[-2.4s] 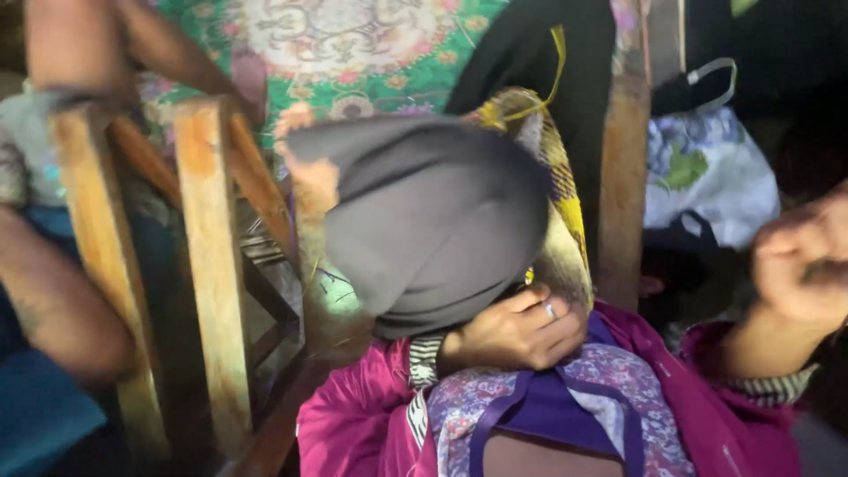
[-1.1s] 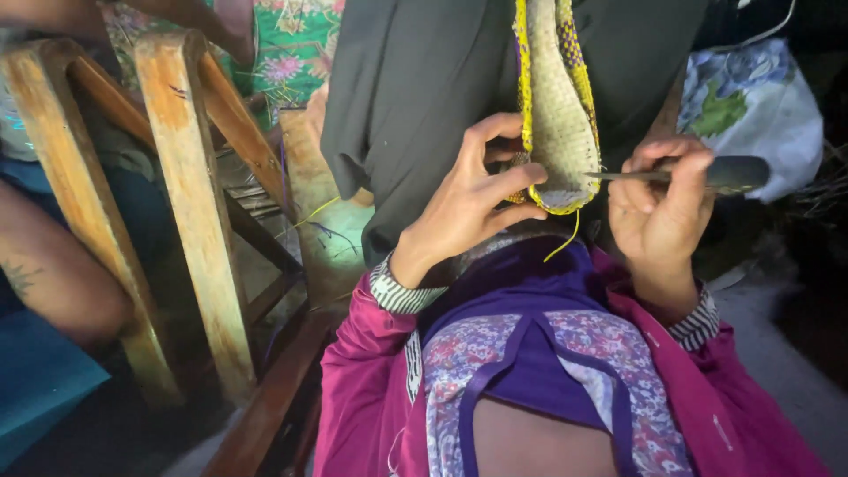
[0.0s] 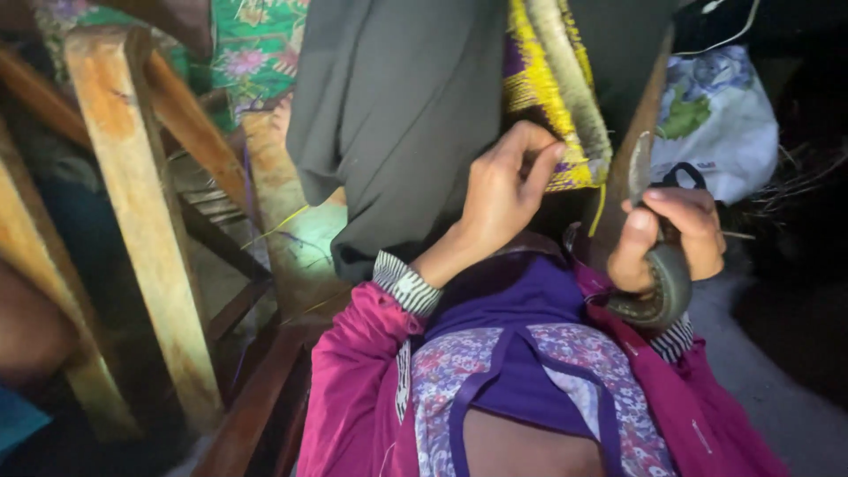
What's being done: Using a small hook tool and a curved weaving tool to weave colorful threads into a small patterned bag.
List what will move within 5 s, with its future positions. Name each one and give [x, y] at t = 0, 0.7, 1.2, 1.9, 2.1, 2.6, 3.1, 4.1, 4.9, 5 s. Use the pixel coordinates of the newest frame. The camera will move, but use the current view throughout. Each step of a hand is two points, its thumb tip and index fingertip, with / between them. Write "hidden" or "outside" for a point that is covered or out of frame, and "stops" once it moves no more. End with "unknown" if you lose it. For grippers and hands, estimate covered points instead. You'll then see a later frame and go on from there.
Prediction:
yellow and purple woven bag: [554, 93] [573, 79] [582, 79] [567, 85] [564, 81] [559, 89] stops
knife with curved black handle: [666, 258] [666, 289] [659, 296] [669, 258] [678, 247] [634, 268] [608, 279] [646, 238] [654, 233] [656, 237]
small thin metal hook tool: [737, 236] [714, 244] hidden hidden hidden hidden hidden hidden hidden hidden
left hand: [556, 153]/[549, 154] [519, 126]/[528, 139] [539, 148]/[544, 154] [573, 183]/[563, 175] [568, 183]/[561, 179] [559, 189]/[552, 184] [560, 189]/[551, 187] [571, 186]/[568, 178] [558, 185]/[559, 179] [561, 187]/[561, 181]
right hand: [638, 210]/[651, 197] [618, 241]/[626, 243] [618, 252]/[622, 249] [625, 213]/[617, 207] [635, 207]/[623, 204] [576, 215]/[590, 207] [568, 218]/[566, 220] [593, 187]/[596, 185] [602, 185]/[599, 187] [606, 194]/[603, 191]

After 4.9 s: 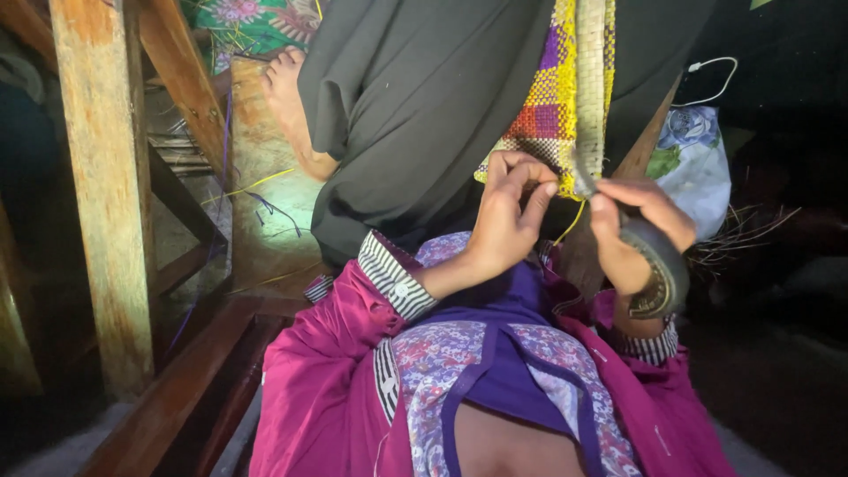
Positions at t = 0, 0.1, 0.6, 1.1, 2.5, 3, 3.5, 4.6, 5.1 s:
yellow and purple woven bag: [567, 99] [568, 98] [571, 101] [579, 103] [568, 105] [563, 103] [558, 92] [572, 93] [587, 85]
knife with curved black handle: [644, 238] [645, 243] [604, 263] [672, 266] [642, 251] [610, 253] [581, 230] [622, 244] [607, 246]
left hand: [553, 187]/[554, 182] [556, 189]/[556, 184] [559, 188]/[559, 188] [529, 177]/[545, 157] [531, 192]/[529, 181] [531, 173]/[525, 169] [535, 174]/[534, 171] [548, 158]/[547, 158] [557, 152]/[559, 164]
right hand: [600, 189]/[596, 191] [602, 199]/[599, 197] [578, 209]/[578, 210] [634, 230]/[638, 217] [612, 208]/[613, 210] [584, 183]/[574, 175] [550, 169]/[553, 168] [583, 193]/[593, 182] [574, 187]/[594, 182]

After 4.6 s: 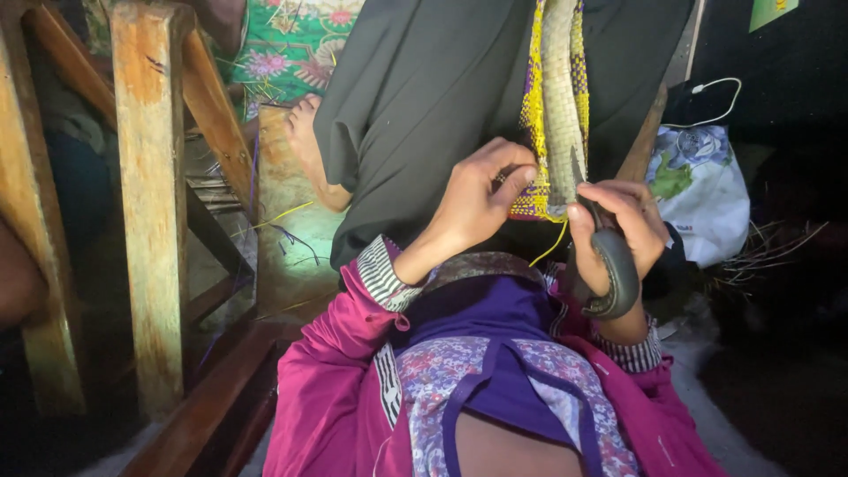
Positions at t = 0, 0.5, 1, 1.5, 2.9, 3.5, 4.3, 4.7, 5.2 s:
yellow and purple woven bag: [554, 113] [567, 105] [563, 96] [563, 99] [555, 117] stops
knife with curved black handle: [611, 249] [599, 253] [599, 254] [600, 250] [594, 257] [574, 258] [671, 243] [664, 121] [628, 93]
left hand: [536, 172]/[535, 172] [544, 166]/[546, 177] [552, 170]/[534, 185] [540, 163]/[525, 173] [529, 156]/[535, 154] [539, 157]/[545, 150] [524, 160]/[528, 156] [527, 165]/[536, 163] [531, 164]/[534, 163]
right hand: [571, 203]/[580, 193] [565, 198]/[582, 193] [565, 204]/[581, 194] [565, 199]/[576, 192] [558, 198]/[564, 212] [557, 193]/[559, 211] [614, 210]/[611, 190] [577, 158]/[563, 164] [570, 174]/[565, 170]

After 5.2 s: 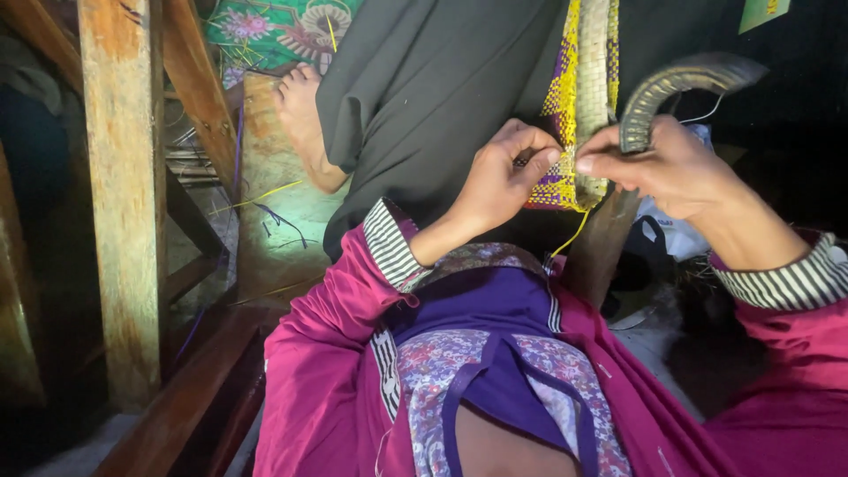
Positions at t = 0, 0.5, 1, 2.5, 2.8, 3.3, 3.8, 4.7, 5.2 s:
yellow and purple woven bag: [578, 103] [579, 108] [581, 102] [604, 87] [603, 87] [590, 99] stops
knife with curved black handle: [656, 90] [710, 78] [649, 200] [790, 260] [705, 254] [655, 249] [649, 259] [651, 244] [668, 220]
small thin metal hook tool: hidden hidden [627, 136] [832, 219] hidden hidden hidden hidden [704, 145]
left hand: [550, 157]/[554, 157] [552, 189]/[553, 184] [561, 183]/[560, 175] [587, 176]/[591, 173] [558, 175]/[566, 167] [537, 173]/[539, 177] [552, 190]/[543, 169] [555, 165]/[547, 138] [548, 159]/[549, 156]
right hand: [588, 170]/[582, 166] [648, 140]/[652, 150] [584, 182]/[587, 169] [739, 222]/[762, 177] [654, 218]/[662, 195] [616, 203]/[614, 204] [611, 210]/[610, 208] [608, 200]/[619, 193] [615, 168]/[608, 146]

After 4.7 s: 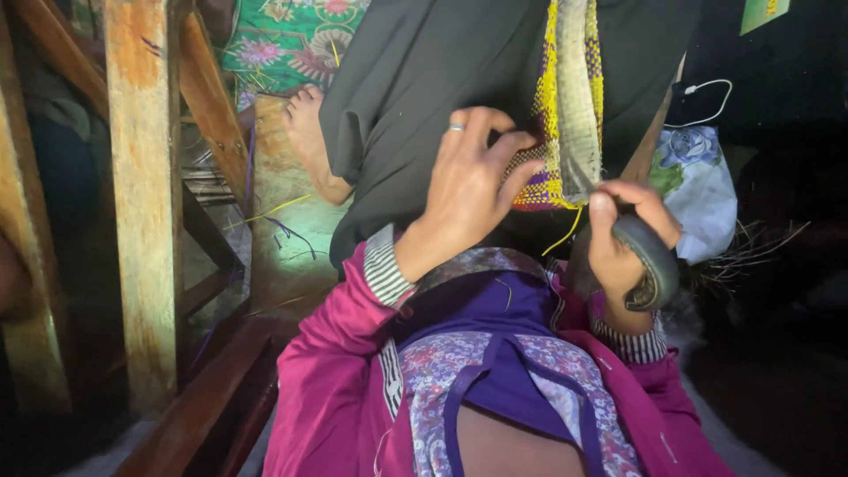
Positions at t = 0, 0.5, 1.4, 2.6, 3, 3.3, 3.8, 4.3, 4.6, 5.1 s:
knife with curved black handle: [639, 238] [651, 213] [614, 116] [602, 83] [677, 47] [639, 72] [712, 90] [612, 74] [619, 55] [630, 58]
small thin metal hook tool: hidden [680, 138] hidden hidden [637, 63] [634, 72] [629, 85] [624, 98] [630, 92] [640, 82]
left hand: [538, 165]/[529, 140] [533, 160]/[534, 157] [543, 154]/[541, 157] [562, 178]/[543, 160] [548, 140]/[542, 120] [537, 138]/[538, 136] [545, 136]/[548, 131] [540, 142]/[544, 144] [546, 138]/[550, 138] [550, 137]/[553, 136]
right hand: [594, 197]/[605, 190] [597, 165]/[589, 145] [566, 138]/[570, 129] [585, 145]/[576, 143] [610, 131]/[594, 124] [569, 141]/[564, 130] [611, 120]/[594, 110] [574, 144]/[571, 129] [578, 133]/[577, 126] [585, 131]/[581, 115]

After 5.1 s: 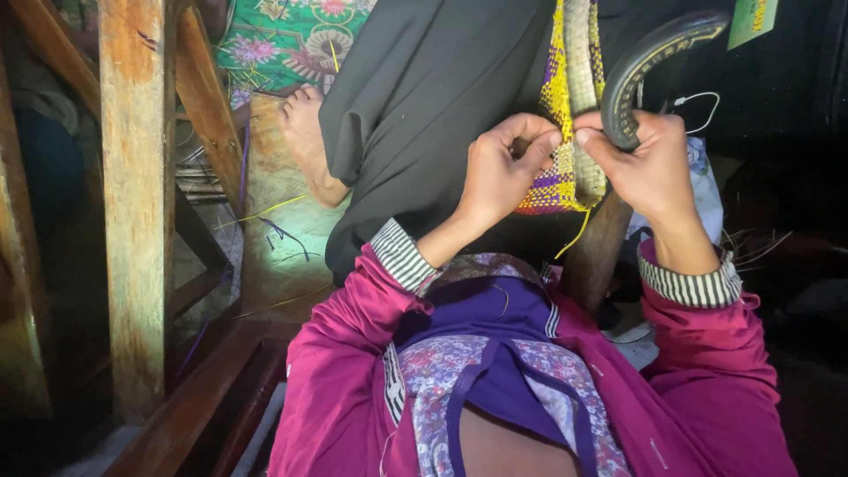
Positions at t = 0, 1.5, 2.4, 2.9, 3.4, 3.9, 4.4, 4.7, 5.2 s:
yellow and purple woven bag: [570, 109] [569, 112] [571, 109] [571, 105] [573, 99] [575, 99] [574, 94] [573, 95] [560, 91]
knife with curved black handle: [631, 69] [616, 68] [620, 61] [777, 70] [661, 67] [650, 71] [751, 170] [718, 181] [586, 282]
left hand: [552, 142]/[556, 142] [548, 142]/[552, 142] [548, 150]/[551, 132] [546, 153]/[550, 135] [561, 139]/[558, 141] [565, 149]/[557, 141] [564, 135]/[562, 139] [549, 149]/[548, 144] [581, 220]/[577, 220]
right hand: [585, 138]/[582, 122] [586, 149]/[587, 119] [574, 142]/[582, 121] [714, 136]/[702, 132] [605, 128]/[593, 123] [600, 138]/[601, 128] [680, 158]/[674, 133] [656, 147]/[674, 122] [621, 263]/[588, 212]

